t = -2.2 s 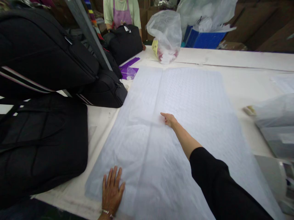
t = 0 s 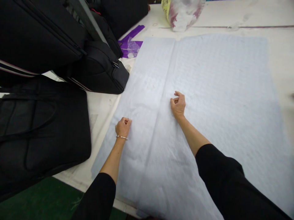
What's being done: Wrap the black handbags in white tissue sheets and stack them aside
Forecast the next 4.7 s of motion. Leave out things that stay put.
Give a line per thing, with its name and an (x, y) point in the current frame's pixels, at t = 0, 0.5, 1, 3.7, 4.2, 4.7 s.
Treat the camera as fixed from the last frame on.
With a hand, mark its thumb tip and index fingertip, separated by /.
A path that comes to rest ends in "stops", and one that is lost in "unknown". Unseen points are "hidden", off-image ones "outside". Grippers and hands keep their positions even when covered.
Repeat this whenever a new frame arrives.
white tissue sheet: (186, 113) (187, 113) (188, 118) (194, 137) stops
left hand: (130, 121)/(129, 122) (130, 120)/(129, 122) (132, 120)/(131, 122) (164, 159)/(166, 151) unknown

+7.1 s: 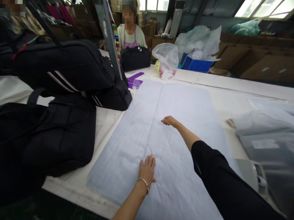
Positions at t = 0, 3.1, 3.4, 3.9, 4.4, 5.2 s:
white tissue sheet: (172, 134) (172, 134) (172, 134) (173, 116) (173, 113) (172, 115)
piece of clear tape: (162, 122) (158, 137) stops
left hand: (155, 182)/(155, 159) (148, 183)/(147, 183) (156, 119)/(155, 119) (158, 102)/(157, 101) (158, 99)/(158, 98) (159, 102)/(159, 100)
right hand: (161, 122)/(164, 123) (169, 169)/(168, 158) (170, 147)/(168, 142) (165, 112)/(166, 107) stops

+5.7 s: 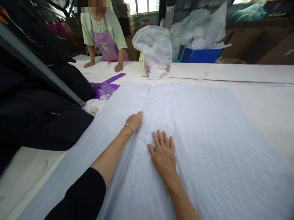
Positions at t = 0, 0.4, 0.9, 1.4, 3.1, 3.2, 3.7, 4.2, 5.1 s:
white tissue sheet: (168, 147) (169, 145) (164, 170) stops
piece of clear tape: hidden hidden hidden hidden hidden (200, 197) (142, 105) (146, 104) (133, 128)
left hand: (142, 116)/(143, 114) (145, 116)/(141, 108) (141, 160)/(140, 142) (142, 158)/(139, 140) (142, 158)/(140, 142) (142, 159)/(140, 141) (144, 163)/(140, 142) (144, 163)/(139, 142) outside/(123, 189)
right hand: (151, 144)/(154, 133) (151, 144)/(154, 133) (158, 147)/(162, 135) unknown

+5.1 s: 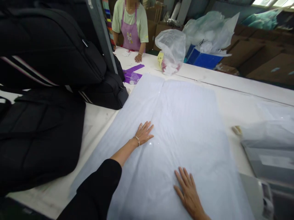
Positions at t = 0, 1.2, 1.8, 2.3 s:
white tissue sheet: (170, 141) (185, 175) (177, 191) (170, 187)
left hand: (153, 135)/(153, 126) outside/(102, 219) outside outside
right hand: (177, 186)/(176, 172) outside outside outside

